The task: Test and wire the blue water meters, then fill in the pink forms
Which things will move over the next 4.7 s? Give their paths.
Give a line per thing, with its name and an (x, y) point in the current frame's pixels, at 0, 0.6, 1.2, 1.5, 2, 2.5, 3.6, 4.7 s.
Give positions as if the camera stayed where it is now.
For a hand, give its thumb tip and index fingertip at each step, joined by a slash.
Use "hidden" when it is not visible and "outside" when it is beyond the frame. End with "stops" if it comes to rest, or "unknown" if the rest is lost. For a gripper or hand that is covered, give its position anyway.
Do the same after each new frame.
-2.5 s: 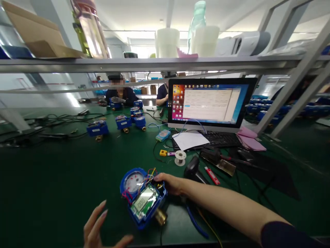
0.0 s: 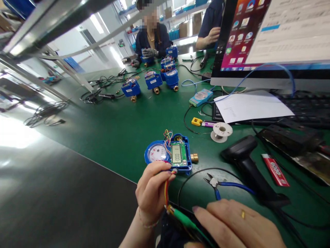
test cable with green clip: (181, 218) (188, 191) (192, 193) (193, 194) (192, 193) (193, 192) (196, 193) (194, 195)
left hand: (171, 177)/(172, 178) (170, 160)/(174, 161) (171, 162)/(177, 165) stops

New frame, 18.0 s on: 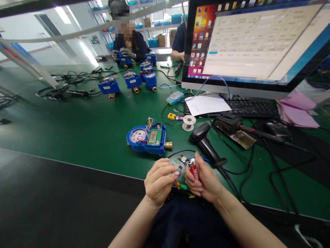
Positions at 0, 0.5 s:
right hand: (192, 155)/(191, 179) (185, 162)/(190, 185)

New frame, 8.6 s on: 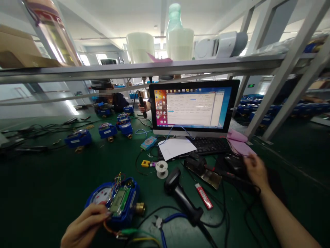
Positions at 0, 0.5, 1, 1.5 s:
black barcode scanner: (180, 194) (177, 187) (163, 207) (162, 211)
left hand: (101, 221)/(107, 216) (105, 219)/(107, 219) stops
right hand: (249, 159)/(249, 155) (180, 202)/(184, 191) (170, 228)/(171, 225) (170, 235)/(169, 231)

